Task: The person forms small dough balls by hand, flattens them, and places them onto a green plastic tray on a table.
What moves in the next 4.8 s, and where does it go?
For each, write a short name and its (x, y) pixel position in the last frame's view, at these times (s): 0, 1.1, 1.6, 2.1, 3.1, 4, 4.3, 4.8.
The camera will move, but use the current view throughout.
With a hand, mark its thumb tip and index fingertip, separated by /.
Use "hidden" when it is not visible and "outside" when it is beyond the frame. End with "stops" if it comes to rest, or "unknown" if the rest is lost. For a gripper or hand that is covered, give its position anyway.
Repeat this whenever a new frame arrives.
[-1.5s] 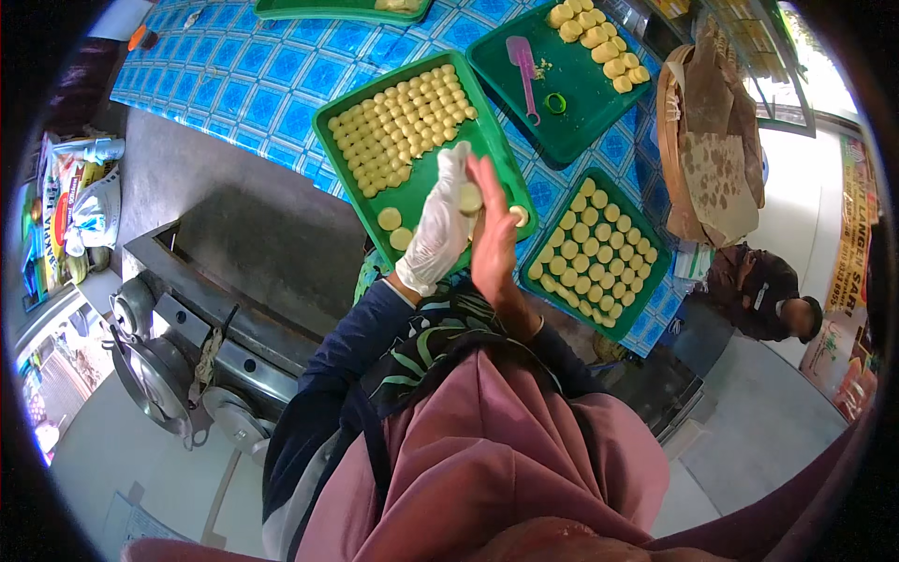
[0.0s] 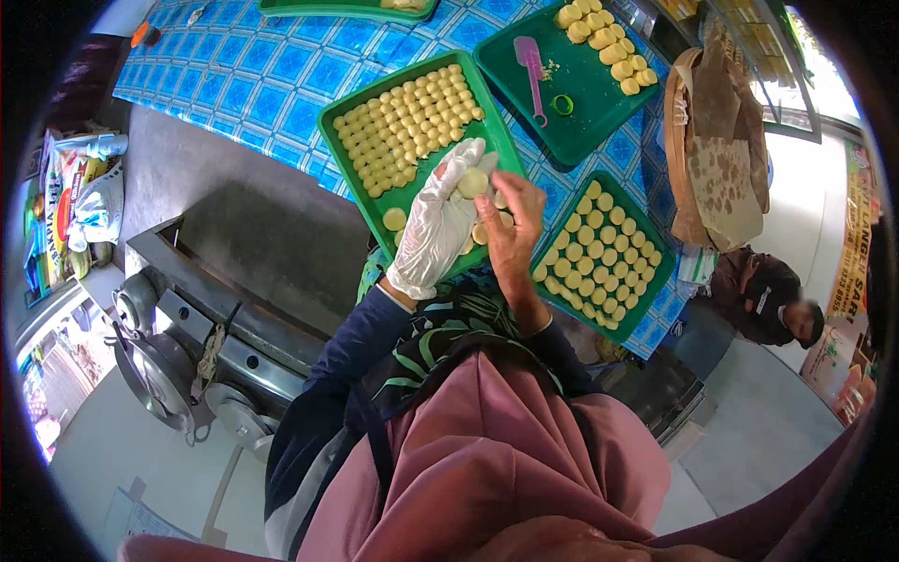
pale round dough disc: (473, 183) (497, 196) stops
pale dough piece (pastry wrapper): hidden (424, 175) (462, 174) (465, 160) hidden hidden (457, 165) (462, 167)
right hand: (473, 202)/(501, 170) (425, 182)/(423, 169) (487, 171)/(481, 166) (474, 169)/(476, 171) (462, 121)/(440, 99) (442, 123)/(418, 105) (487, 172)/(465, 154) (485, 186)/(478, 165)

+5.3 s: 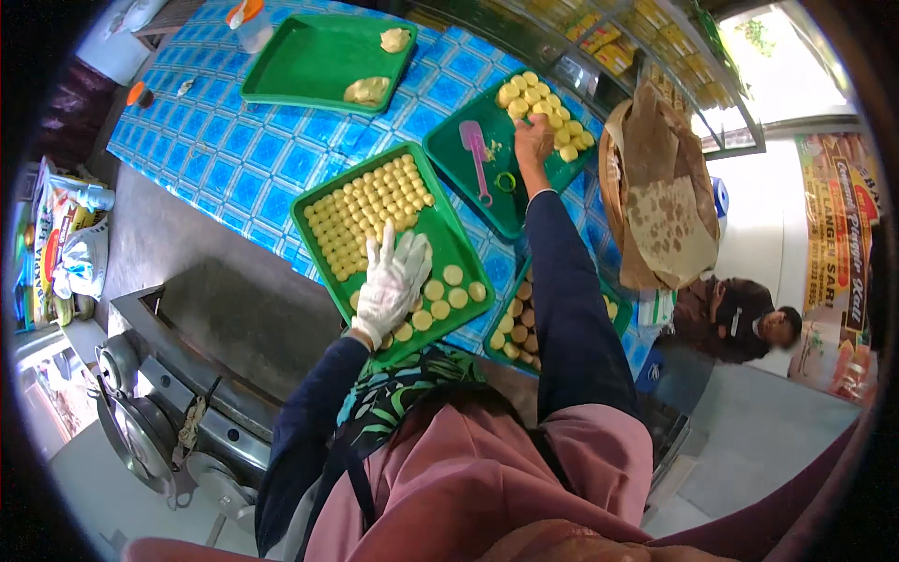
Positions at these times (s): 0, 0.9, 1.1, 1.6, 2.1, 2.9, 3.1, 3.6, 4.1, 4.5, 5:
pale dough piece (pastry wrapper): (420, 247) (418, 248) (417, 247) (416, 248) (418, 249) (420, 250) (419, 248) (415, 251) (427, 265) (429, 262) (439, 283)
yellow round of filling: (534, 121) (428, 244) (430, 245) (420, 245) (420, 249) (421, 250) (419, 246) (416, 247) (428, 263) (429, 258) hidden
left hand: (425, 272)/(421, 243) (413, 252)/(403, 261) (409, 253)/(404, 257) (405, 254)/(398, 257) (412, 253)/(411, 253) (410, 250)/(415, 243) (415, 248)/(419, 239) (415, 252)/(409, 240) (420, 265)/(424, 251) (424, 265)/(414, 242) (433, 282)/(435, 248)
right hand: (513, 118)/(526, 118) (428, 257)/(431, 228) (430, 256)/(431, 228) (426, 253)/(426, 230) (417, 260)/(420, 242) (427, 246)/(426, 241) (424, 249)/(422, 241) (427, 256)/(428, 251) (440, 253)/(437, 246) (436, 258)/(436, 254) (454, 278)/(436, 268)

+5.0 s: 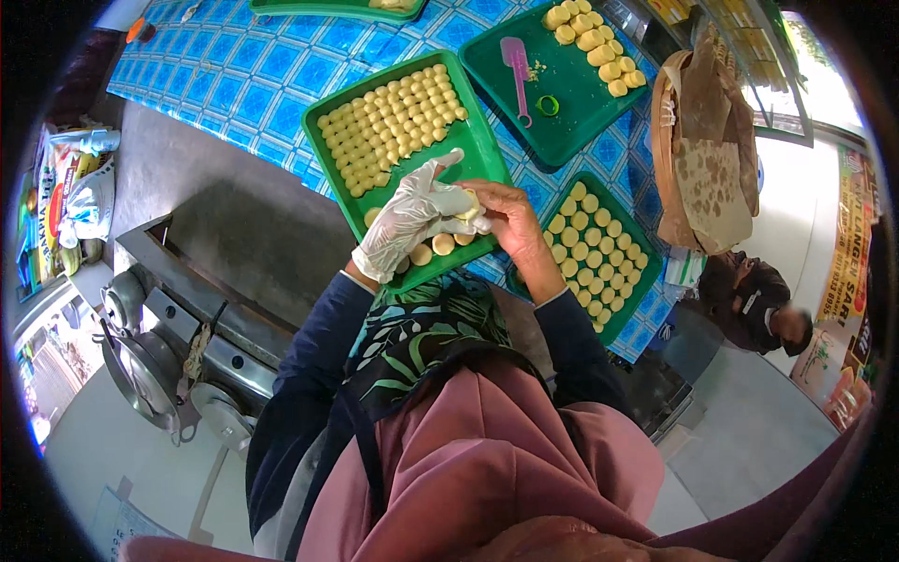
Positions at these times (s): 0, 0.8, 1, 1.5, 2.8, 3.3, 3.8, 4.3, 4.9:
left hand: (462, 201)/(466, 165) (460, 179)/(468, 168) (464, 180)/(467, 168) (459, 176)/(474, 166) (471, 195)/(472, 184) (466, 194)/(466, 166) (472, 202)/(480, 190) stops
right hand: (485, 200)/(465, 187) (496, 197)/(472, 176) (500, 196)/(471, 176) (479, 198)/(482, 172) (491, 190)/(478, 185) (495, 209)/(496, 184) (478, 216)/(479, 191) (485, 207)/(487, 184) (482, 209)/(485, 186)

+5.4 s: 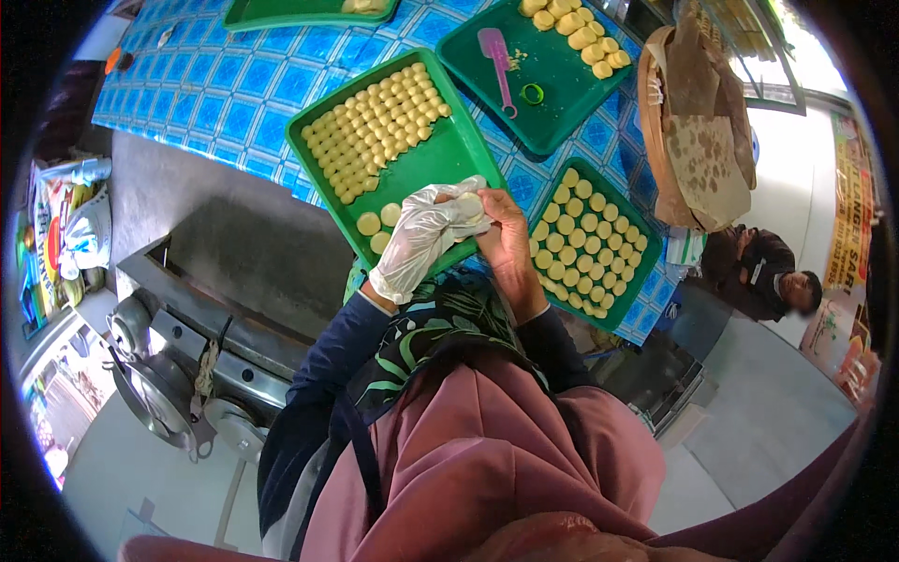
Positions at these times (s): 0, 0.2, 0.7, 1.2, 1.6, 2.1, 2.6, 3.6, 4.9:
left hand: (471, 201)/(479, 187) (485, 199)/(493, 189) (486, 204)/(491, 191) (497, 203)/(501, 193) (500, 204)/(505, 194) (492, 202)/(493, 184) (491, 198)/(489, 176) (398, 203)/(418, 189) (260, 268)/(255, 255)
right hand: (487, 197)/(477, 194) (475, 203)/(475, 199) (504, 197)/(469, 190) (501, 205)/(500, 193) (501, 206)/(498, 188) (492, 210)/(510, 186) (566, 112)/(570, 107) (350, 188)/(344, 139) (266, 499)/(258, 504)

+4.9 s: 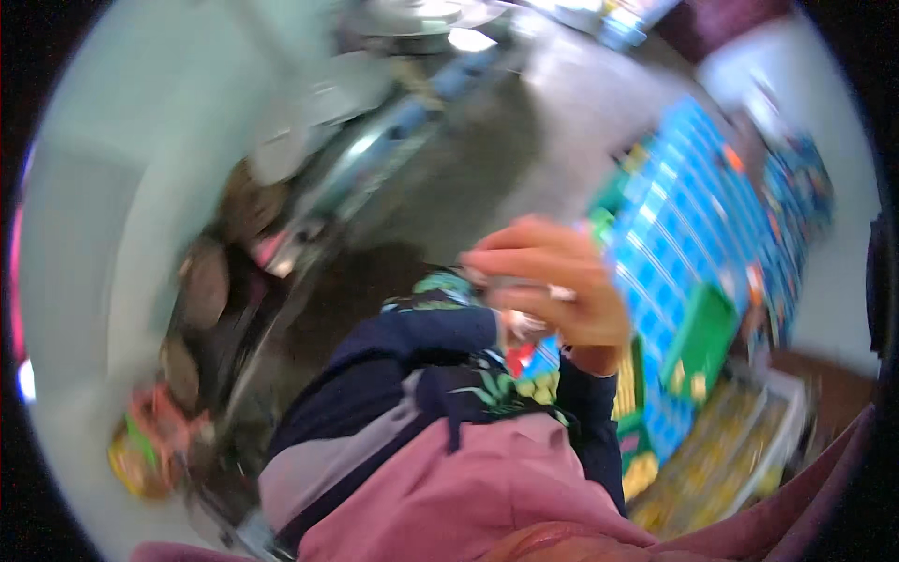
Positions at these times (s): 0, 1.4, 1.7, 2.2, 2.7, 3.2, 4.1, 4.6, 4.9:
pale dough piece (pastry wrapper): hidden (618, 409) (608, 421) (604, 438) (609, 448) (615, 459) (596, 444) (594, 444) (589, 450)
left hand: (615, 337)/(624, 337) (617, 413)/(619, 418) (611, 428)/(614, 428) (621, 432)/(614, 440) (628, 416)/(609, 434) (639, 452)/(612, 470) (610, 454)/(599, 466) (624, 438)/(604, 450) (620, 440)/(607, 444)
right hand: (499, 304)/(471, 261) outside outside (510, 551)/outside (609, 425)/(611, 452) (611, 454)/(609, 481) (568, 463)/(582, 478) (586, 437)/(590, 458) (581, 446)/(581, 470)

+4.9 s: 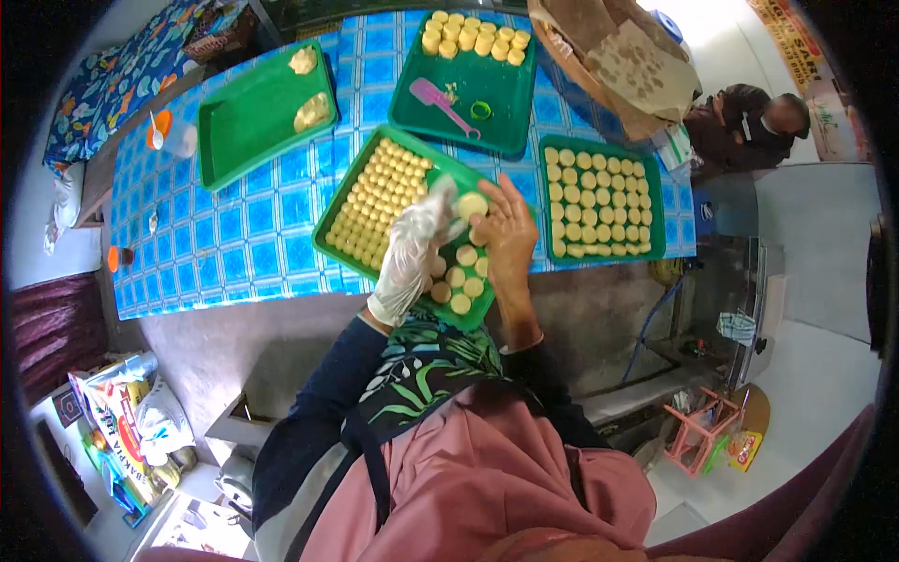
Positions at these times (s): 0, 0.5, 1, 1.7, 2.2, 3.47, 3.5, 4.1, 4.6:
pale dough piece (pastry wrapper): (472, 208) (455, 215) (451, 196) (450, 248) stops
small pale dough ball: hidden hidden hidden hidden (403, 250) (443, 195) (447, 195) (452, 203) hidden
left hand: (431, 207)/(447, 183) (432, 216)/(443, 200) (338, 181)/(346, 161) (257, 239)/(267, 225) (264, 238)/(273, 223) (357, 220)/(355, 198) (382, 221)/(375, 195) (432, 228)/(438, 199) (357, 231)/(352, 212)
right hand: (473, 215)/(500, 176) (453, 231)/(478, 184) (460, 189)/(456, 173) (457, 246)/(444, 241) (416, 260)/(409, 256) (450, 198)/(450, 190) (451, 198)/(452, 189) (444, 165)/(423, 147) (427, 171)/(401, 153)

